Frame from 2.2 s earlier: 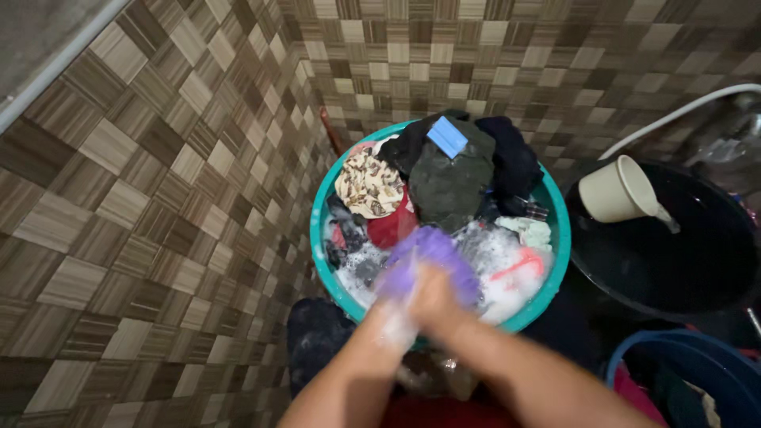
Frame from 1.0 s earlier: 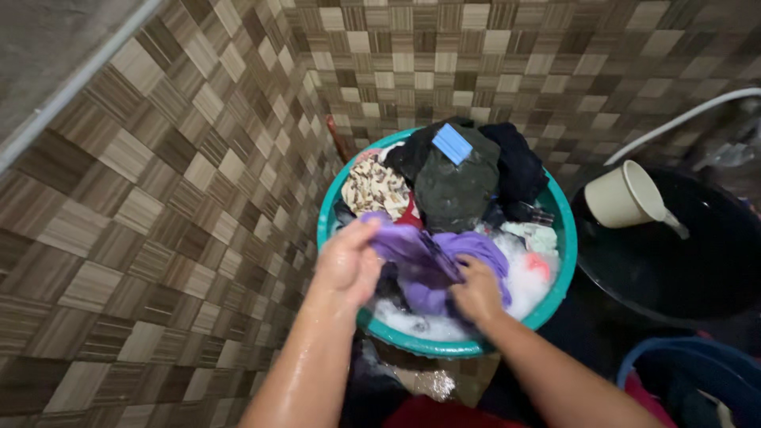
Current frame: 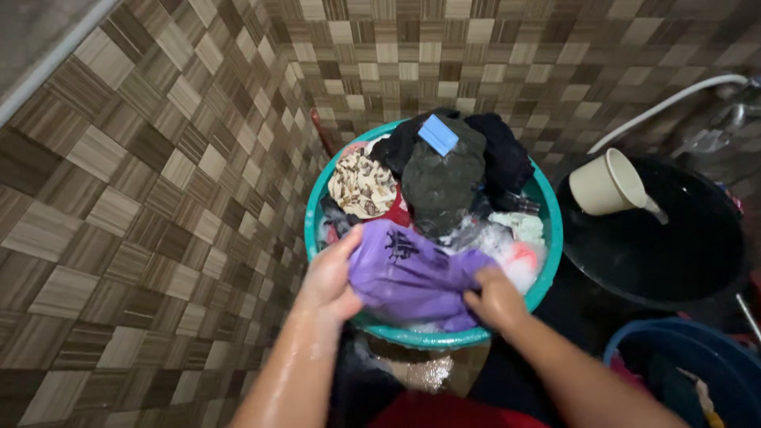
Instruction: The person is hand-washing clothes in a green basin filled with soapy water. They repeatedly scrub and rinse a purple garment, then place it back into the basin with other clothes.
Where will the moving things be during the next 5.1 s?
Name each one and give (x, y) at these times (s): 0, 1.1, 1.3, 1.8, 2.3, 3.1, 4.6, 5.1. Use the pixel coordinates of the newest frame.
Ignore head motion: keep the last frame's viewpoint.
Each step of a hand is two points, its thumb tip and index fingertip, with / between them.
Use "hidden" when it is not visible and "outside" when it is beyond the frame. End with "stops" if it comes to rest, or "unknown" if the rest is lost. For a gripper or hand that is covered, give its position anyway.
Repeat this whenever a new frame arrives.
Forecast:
purple garment: (414, 279) (439, 283) (430, 269) (420, 269) (422, 285) (419, 289) (437, 281) (423, 280)
left hand: (359, 227)/(389, 232) (411, 241)/(424, 244) (422, 247)/(435, 252) (325, 226)/(345, 226) (426, 279)/(432, 276) (420, 258)/(441, 260) (423, 254)/(436, 258) (373, 258)/(393, 248)
right hand: (465, 294)/(467, 278) (374, 340)/(371, 315) (422, 234)/(423, 228) (487, 264)/(480, 246) (429, 262)/(437, 226) (405, 263)/(411, 252) (421, 237)/(430, 241) (502, 259)/(487, 264)

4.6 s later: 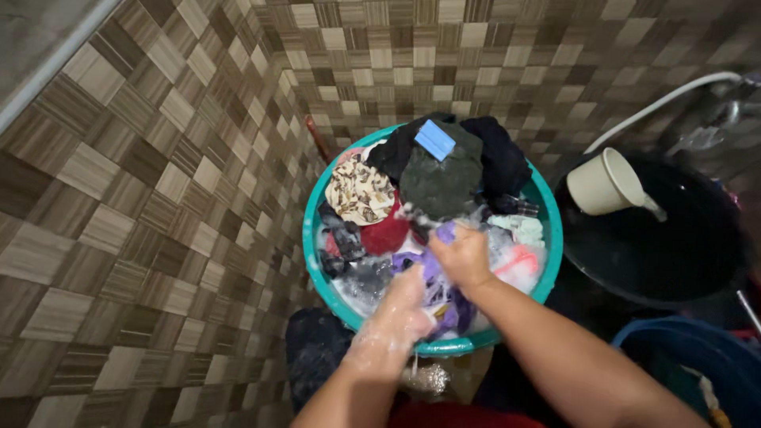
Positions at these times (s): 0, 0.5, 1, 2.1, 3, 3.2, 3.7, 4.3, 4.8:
purple garment: (438, 283) (424, 282) (435, 262) (429, 288) (424, 287) (420, 286) (423, 283) (415, 264) (427, 288)
left hand: (423, 256)/(436, 260) (373, 262)/(393, 251) (430, 275)/(434, 271) (397, 260)/(418, 255) (404, 255)/(423, 260) (416, 261)/(436, 268) (360, 248)/(411, 251) (345, 221)/(359, 220) (427, 261)/(444, 260)
right hand: (421, 239)/(430, 242) (502, 258)/(487, 263) (417, 257)/(432, 228) (456, 239)/(476, 247) (370, 338)/(371, 315) (424, 252)/(428, 249) (460, 264)/(455, 258) (438, 292)/(442, 266) (411, 237)/(421, 245)

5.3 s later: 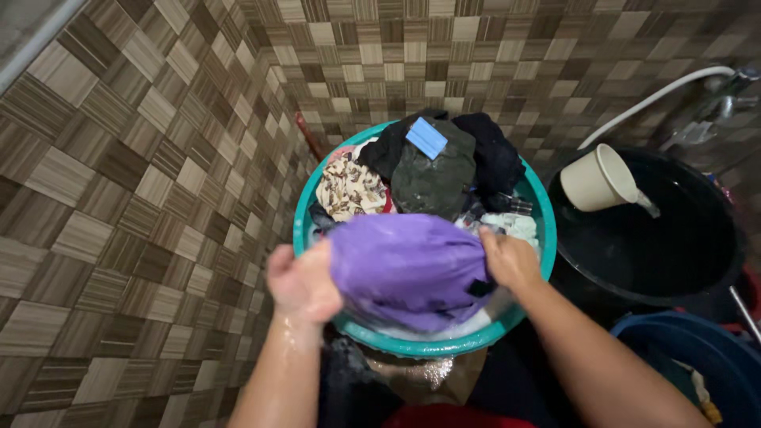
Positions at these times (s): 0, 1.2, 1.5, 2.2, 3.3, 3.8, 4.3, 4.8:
purple garment: (410, 269) (403, 268) (425, 279) (414, 256) (421, 261) (403, 254) (429, 277) (411, 264)
left hand: (303, 250)/(351, 241) (415, 257)/(432, 256) (398, 258)/(425, 261) (360, 220)/(375, 218) (292, 271)/(335, 257) (340, 231)/(354, 216) (423, 253)/(439, 249) (351, 238)/(364, 230)
right hand: (477, 226)/(488, 250) (396, 273)/(398, 263) (444, 263)/(440, 261) (442, 278)/(450, 254) (517, 199)/(529, 210) (423, 287)/(429, 261) (405, 247)/(413, 256) (465, 247)/(475, 255)

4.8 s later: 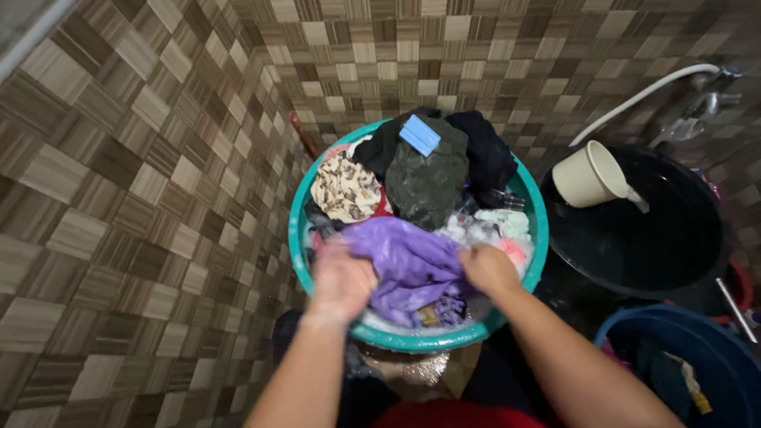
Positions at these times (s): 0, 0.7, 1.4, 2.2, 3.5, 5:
purple garment: (407, 267) (415, 290) (387, 279) (387, 275) (424, 278) (392, 269)
left hand: (348, 242)/(360, 233) (378, 256)/(409, 258) (312, 259)/(354, 242) (386, 248)/(406, 247) (425, 259)/(431, 248) (418, 293)/(388, 260)
right hand: (460, 250)/(470, 258) (351, 357)/(344, 327) (418, 260)/(436, 248) (378, 321)/(373, 284) (415, 275)/(432, 243) (460, 303)/(447, 274)

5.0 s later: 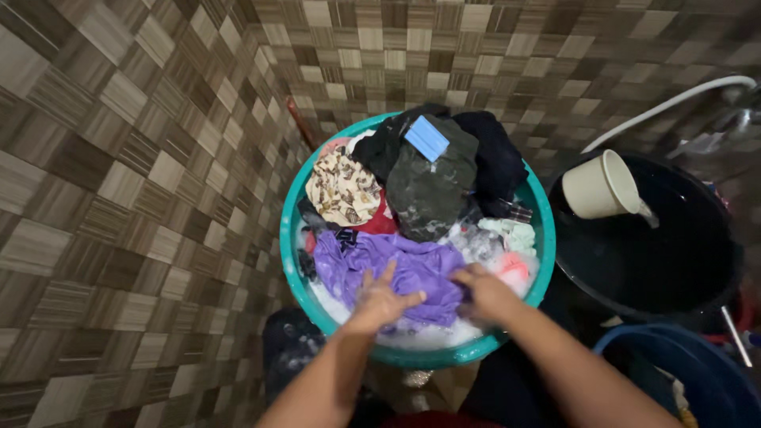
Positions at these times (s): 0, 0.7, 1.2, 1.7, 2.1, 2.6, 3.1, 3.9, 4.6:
purple garment: (392, 271) (400, 274) (411, 267) (428, 302) (510, 284) (409, 280) (412, 295) (427, 301) (442, 286)
left hand: (420, 299)/(389, 260) (401, 326)/(390, 313) (369, 276)/(366, 261) (424, 250)/(421, 247) (535, 309)/(566, 318) (326, 276)/(331, 267) (382, 283)/(420, 286) (360, 285)/(380, 275) (452, 302)/(464, 293)
right hand: (462, 310)/(451, 278) (443, 305)/(433, 289) (469, 215)/(465, 215) (439, 273)/(433, 273) (420, 265)/(410, 267) (499, 238)/(486, 238) (482, 292)/(471, 270) (513, 267)/(489, 263) (472, 298)/(464, 294)

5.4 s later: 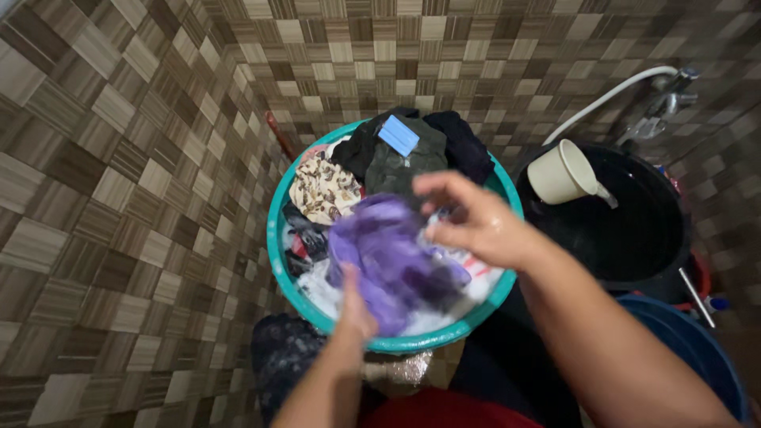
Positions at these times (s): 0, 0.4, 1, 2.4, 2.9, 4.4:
purple garment: (390, 262) (401, 267) (411, 264) (429, 278) (417, 248) (396, 250)
left hand: (352, 259)/(398, 251) (350, 250)/(391, 230) (292, 245)/(351, 235) (429, 247)/(449, 249) (361, 218)/(376, 226) (371, 226)/(385, 221)
right hand: (435, 239)/(423, 196) (434, 297)/(428, 286) (499, 225)/(486, 215) (427, 251)/(436, 254) (456, 219)/(464, 223) (401, 255)/(396, 234)

